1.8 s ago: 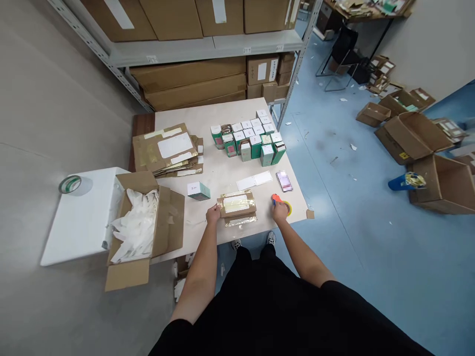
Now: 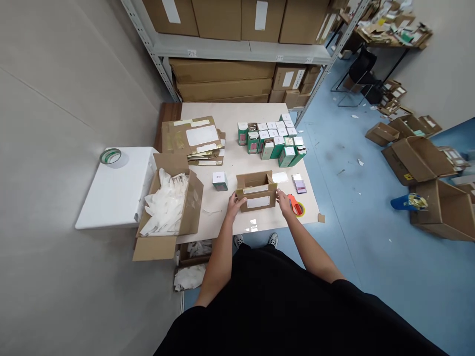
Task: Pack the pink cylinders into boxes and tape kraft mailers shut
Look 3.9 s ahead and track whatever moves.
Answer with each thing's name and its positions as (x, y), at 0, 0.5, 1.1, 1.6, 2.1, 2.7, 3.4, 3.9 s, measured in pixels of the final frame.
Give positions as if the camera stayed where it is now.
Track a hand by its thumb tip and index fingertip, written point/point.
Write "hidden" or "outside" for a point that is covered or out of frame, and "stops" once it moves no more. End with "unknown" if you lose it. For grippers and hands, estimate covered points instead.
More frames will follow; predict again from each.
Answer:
small brown cardboard box: (257, 192) (258, 190) (258, 193) (260, 193) (251, 205) (218, 231) (203, 241) (211, 231)
clear plastic padding piece: hidden hidden hidden hidden hidden hidden (179, 215) (168, 221)
left hand: (245, 198)/(237, 189) (247, 195)/(250, 189) (255, 207)/(247, 195) (253, 206)/(250, 207) (247, 223)/(246, 224) (223, 239)/(222, 241) (213, 248)/(212, 247) (218, 242)/(217, 242)
right hand: (276, 191)/(274, 191) (272, 195)/(272, 187) (267, 203)/(273, 190) (270, 201)/(276, 188) (265, 201)/(263, 189) (214, 206)/(206, 192) (176, 217)/(175, 216) (167, 209)/(164, 210)

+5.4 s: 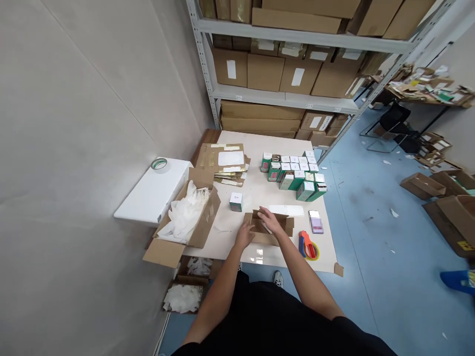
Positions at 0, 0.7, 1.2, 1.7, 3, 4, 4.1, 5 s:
small brown cardboard box: (270, 227) (263, 226) (263, 226) (263, 226) (261, 239) (215, 241) (215, 242) (234, 245)
green and white product carton: (236, 202) (234, 203) (234, 195) (265, 218) (259, 241) (219, 241) (220, 242) (234, 246)
left hand: (253, 234)/(255, 227) (228, 202)/(227, 195) (220, 192)/(220, 187) (250, 219)/(250, 215) (256, 255)/(256, 257) (216, 259)/(217, 260) (216, 260)/(216, 261) (230, 262)/(230, 264)
right hand: (258, 213)/(258, 206) (234, 200)/(234, 197) (240, 199)/(250, 195) (274, 219)/(283, 211) (273, 241)/(268, 232) (205, 207)/(197, 203) unknown

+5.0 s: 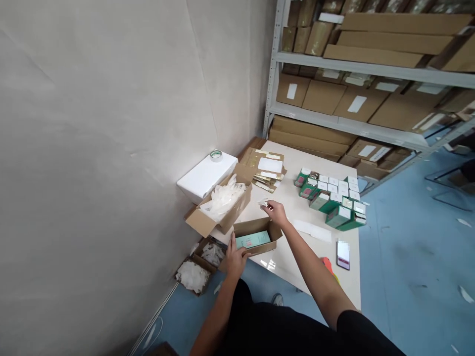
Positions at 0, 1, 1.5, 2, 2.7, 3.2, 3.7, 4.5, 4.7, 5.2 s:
small brown cardboard box: (255, 237) (284, 232) (285, 234) (284, 233) (286, 234) (290, 236) (295, 241) (293, 242) (291, 241) (298, 248)
orange and blue tape dispenser: (328, 267) (328, 267) (328, 267) (328, 267) (328, 267) (330, 271) (324, 262) (316, 248) (305, 241) (305, 245)
green and white product carton: (253, 239) (279, 229) (283, 232) (282, 232) hidden hidden hidden hidden hidden hidden
clear plastic padding piece: (264, 204) (288, 233) (288, 233) (287, 233) hidden hidden hidden hidden hidden hidden
left hand: (247, 252)/(246, 253) (274, 237)/(274, 230) (268, 239)/(271, 227) (271, 235)/(272, 230) (274, 235)/(281, 231) (279, 242)/(282, 234) (282, 247)/(285, 236) (282, 252)/(286, 241) (285, 253)/(288, 240) (294, 229)/(292, 225)
right hand: (262, 204)/(264, 208) (299, 249)/(300, 245) (298, 244)/(308, 241) (288, 248)/(294, 243) (296, 243)/(310, 243) (329, 255)/(340, 249) unknown

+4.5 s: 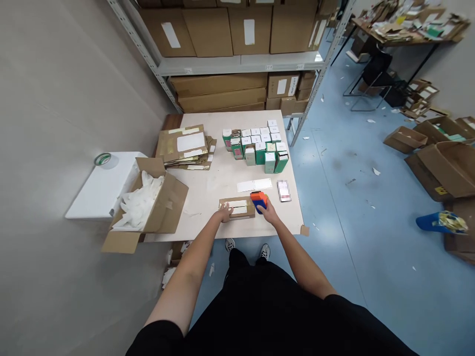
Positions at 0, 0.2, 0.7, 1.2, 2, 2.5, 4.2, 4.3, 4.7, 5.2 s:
orange and blue tape dispenser: (259, 202) (245, 202) (245, 205) (245, 207) (245, 211) (247, 207) (241, 208) (241, 208) (238, 206) (258, 203)
left hand: (230, 222)/(234, 210) (231, 221)/(234, 208) (226, 198)/(227, 195) (244, 201)/(242, 201) (243, 203)/(242, 202) (233, 197)/(233, 198) (222, 208)/(221, 209) unknown
right hand: (257, 206)/(260, 196) (242, 209)/(242, 201) (242, 215)/(241, 206) (243, 217)/(242, 208) (246, 220)/(242, 210) (249, 214)/(248, 211) (229, 206)/(234, 205) (229, 207)/(235, 206) (228, 207)/(237, 207) (250, 204)/(258, 201)

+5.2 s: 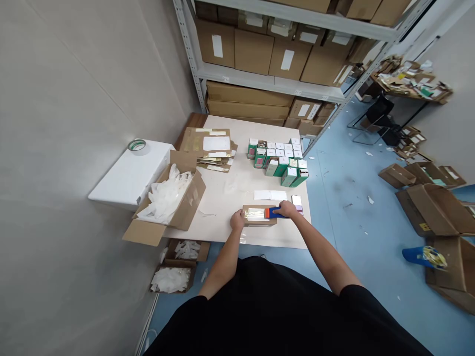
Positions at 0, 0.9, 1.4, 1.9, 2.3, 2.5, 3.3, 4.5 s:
small brown cardboard box: (259, 215) (251, 213) (246, 212) (230, 209) (254, 210) (265, 211) (258, 207) (257, 211)
orange and blue tape dispenser: (274, 213) (286, 217) (271, 213) (233, 200) (253, 205) (266, 206) (278, 211) (258, 208)
right hand: (273, 212)/(279, 211) (286, 216)/(291, 217) (270, 211)/(276, 215) (232, 198)/(241, 199) (254, 203)/(261, 200) (266, 205)/(273, 203) (279, 210)/(284, 214) (259, 208)/(267, 205)

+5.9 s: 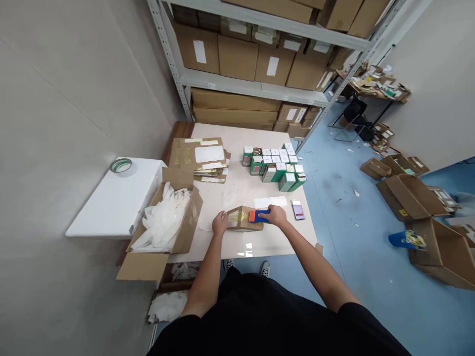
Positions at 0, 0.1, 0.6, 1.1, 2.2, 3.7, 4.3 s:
small brown cardboard box: (243, 220) (242, 219) (240, 219) (259, 217) (257, 216) (239, 207) (238, 205)
orange and blue tape dispenser: (259, 216) (253, 216) (244, 214) (275, 213) (289, 226) stops
left hand: (226, 213)/(225, 211) (229, 209)/(229, 207) (229, 211)/(226, 206) (251, 210)/(247, 205) (251, 208)/(246, 204) (238, 223)/(234, 213) (264, 202)/(264, 197)
right hand: (259, 215)/(267, 214) (253, 214)/(261, 213) (243, 215)/(251, 210) (276, 213)/(283, 209) (293, 231)/(290, 227) (251, 217)/(251, 211) (276, 204)/(273, 196)

